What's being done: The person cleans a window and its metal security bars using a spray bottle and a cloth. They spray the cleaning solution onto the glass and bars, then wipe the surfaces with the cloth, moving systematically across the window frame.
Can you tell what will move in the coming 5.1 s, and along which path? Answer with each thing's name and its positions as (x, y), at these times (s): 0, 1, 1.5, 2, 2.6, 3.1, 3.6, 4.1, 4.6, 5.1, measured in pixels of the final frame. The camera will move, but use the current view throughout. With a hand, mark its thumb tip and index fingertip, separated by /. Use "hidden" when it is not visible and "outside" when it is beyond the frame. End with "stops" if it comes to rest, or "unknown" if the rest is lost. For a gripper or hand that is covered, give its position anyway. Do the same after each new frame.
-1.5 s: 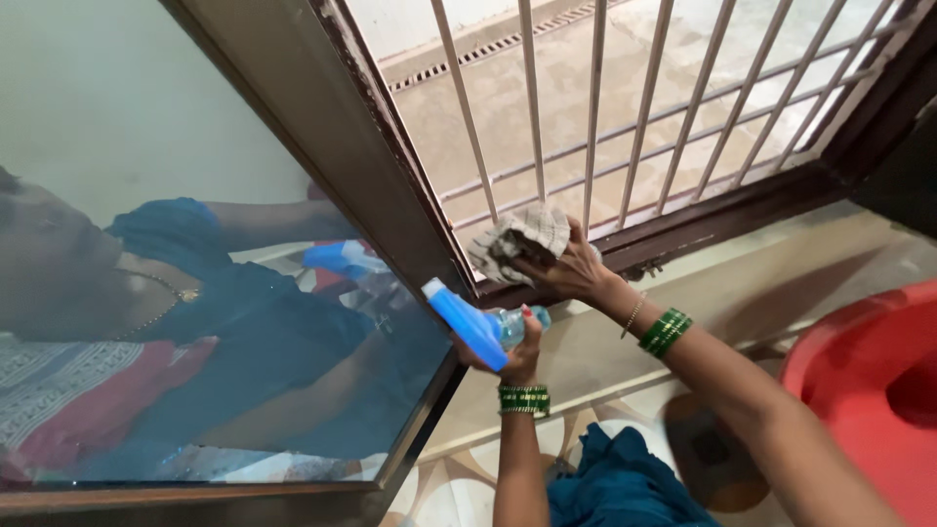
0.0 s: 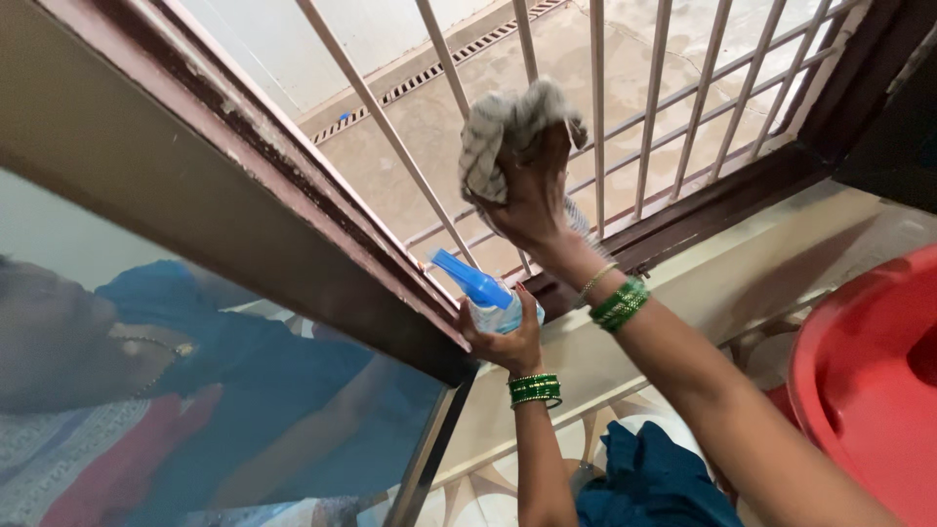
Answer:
clear spray bottle with blue nozzle: (492, 300) (479, 292) (479, 278) (471, 275) (478, 278) (487, 272) (485, 272) (484, 268) (493, 272) (478, 282)
grey checked cloth: (515, 139) (562, 279) (554, 123) (559, 156) (576, 254) (615, 94) (590, 108) (586, 133) (588, 136) (597, 137)
left hand: (520, 287)/(463, 303) (506, 280)/(446, 289) (508, 271)/(447, 277) (507, 269)/(443, 274) (513, 273)/(447, 281) (518, 272)/(452, 275) (515, 269)/(451, 273) (510, 267)/(450, 270) (518, 268)/(462, 272) (511, 270)/(449, 286)
right hand: (473, 187)/(490, 134) (544, 310)/(556, 279) (514, 128)/(555, 87) (531, 173)/(555, 140) (563, 291)/(565, 254) (595, 113)/(661, 64) (554, 128)/(612, 87) (548, 148)/(613, 89) (559, 137)/(599, 79) (592, 133)/(593, 92)

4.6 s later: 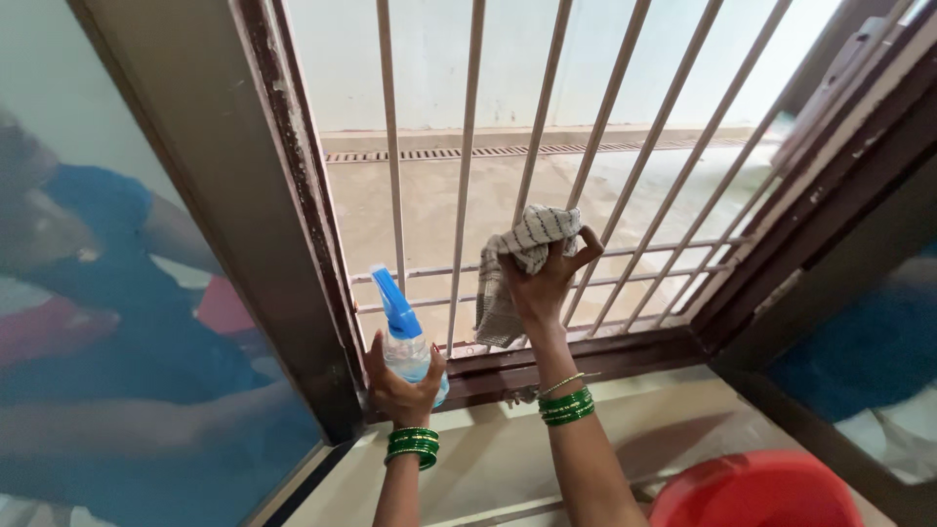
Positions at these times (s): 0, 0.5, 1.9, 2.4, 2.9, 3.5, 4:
clear spray bottle with blue nozzle: (407, 343) (390, 347) (475, 340) (473, 332) (475, 338) (480, 325) (473, 340)
grey checked cloth: (524, 258) (531, 261) (527, 252) (538, 256) (540, 235) (549, 232) (532, 263)
left hand: (431, 347)/(378, 331) (425, 346)/(362, 340) (499, 337)/(446, 329) (496, 333)/(443, 328) (495, 337)/(444, 333) (501, 328)/(451, 319) (497, 340)/(446, 334)
right hand: (502, 249)/(545, 218) (530, 256)/(538, 225) (513, 257)/(531, 226) (523, 250)/(537, 225) (535, 228)/(539, 219) (545, 233)/(558, 217) (520, 270)/(563, 231)

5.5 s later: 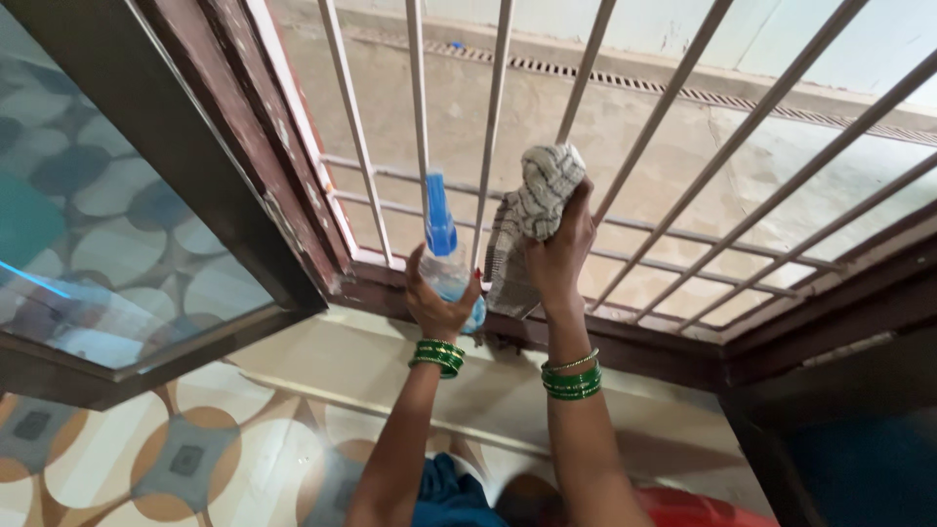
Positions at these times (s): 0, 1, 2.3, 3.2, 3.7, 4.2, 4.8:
clear spray bottle with blue nozzle: (444, 263) (458, 266) (450, 271) (452, 284) (450, 278) stops
grey checked cloth: (536, 205) (547, 214) (603, 212) (629, 178) (598, 226) (610, 188) (625, 167)
right hand: (536, 217)/(578, 169) (535, 201)/(582, 181) (590, 210)/(649, 187) (628, 169)/(680, 145) (585, 229)/(641, 195) (595, 204)/(671, 161) (613, 164)/(697, 134)

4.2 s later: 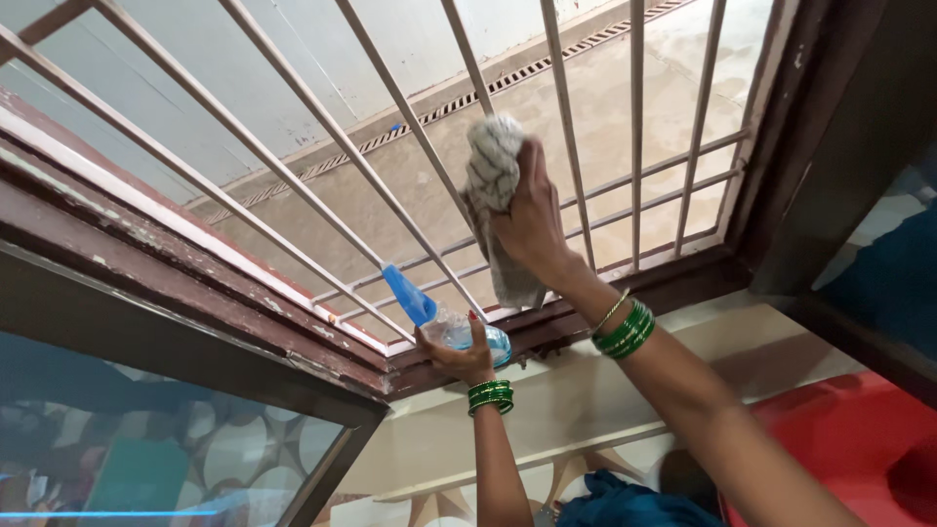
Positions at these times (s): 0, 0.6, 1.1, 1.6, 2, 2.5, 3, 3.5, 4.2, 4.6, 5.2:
clear spray bottle with blue nozzle: (444, 325) (443, 319) (443, 326) (446, 321) (446, 327) (446, 327) (491, 316) (538, 302) (548, 300) stops
grey checked cloth: (496, 183) (496, 159) (511, 223) (590, 191) (564, 110) (582, 177) (581, 181) (585, 183) (600, 168) (581, 50) (595, 142)
left hand: (472, 316)/(417, 323) (474, 313)/(417, 320) (473, 319)/(416, 328) (473, 313)/(418, 320) (475, 320)/(417, 327) (477, 321)/(416, 333) (520, 302)/(459, 310) (570, 295)/(510, 297) (575, 296)/(513, 299) stops
right hand: (497, 201)/(523, 132) (488, 162)/(526, 100) (502, 226)/(524, 179) (558, 195)/(648, 164) (565, 100)/(608, 48) (569, 178)/(610, 133) (573, 188)/(618, 135) (568, 191)/(618, 142) (585, 175)/(623, 136) (572, 23)/outside (577, 141)/(620, 99)

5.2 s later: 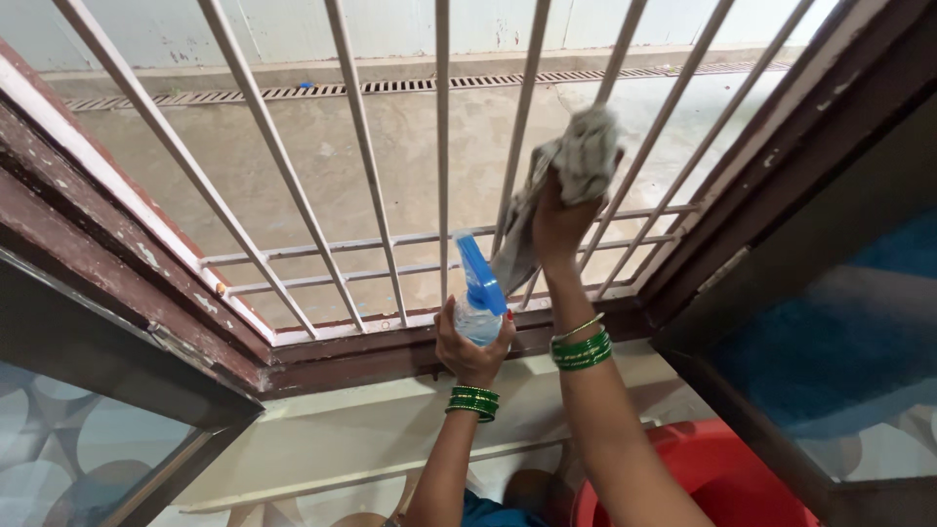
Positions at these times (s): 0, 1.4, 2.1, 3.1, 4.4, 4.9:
grey checked cloth: (568, 171) (648, 122) (619, 220) (617, 177) (681, 178) (676, 208)
right hand: (553, 165)/(602, 140) (640, 102)/(714, 71) (610, 218)/(659, 194) (618, 167)/(662, 137) (671, 161)/(740, 151) (675, 201)/(725, 177)

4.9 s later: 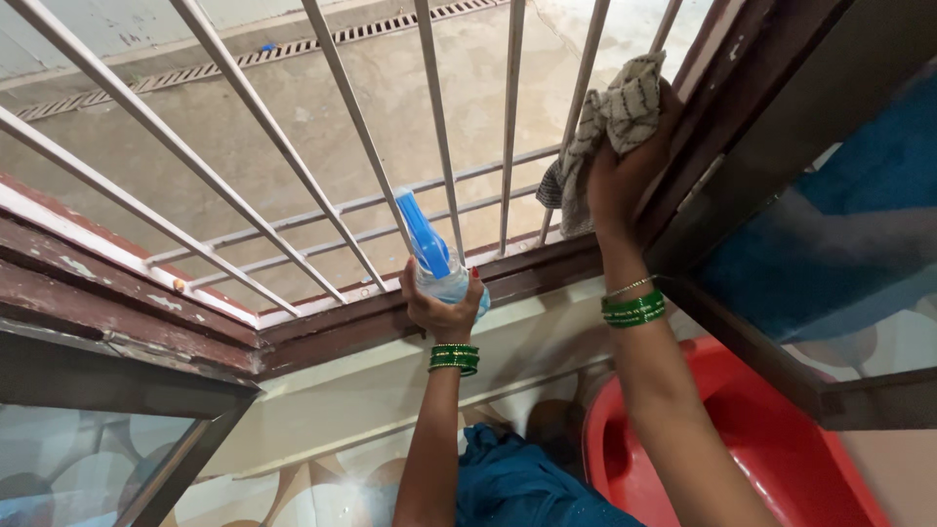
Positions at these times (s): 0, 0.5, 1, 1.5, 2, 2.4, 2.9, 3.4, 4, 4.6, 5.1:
grey checked cloth: (612, 124) (601, 86) (616, 102) (610, 51) (619, 58) (609, 126) (668, 218) (603, 193) (571, 188) (555, 235) (534, 224)
right hand: (611, 116)/(656, 80) outside (609, 81)/(681, 53) (597, 41)/outside (617, 34)/outside (643, 109)/(644, 71) (655, 212)/(710, 186) (582, 192)/(621, 155) (554, 187)/(595, 141) (533, 244)/(554, 200) (532, 233)/(536, 180)

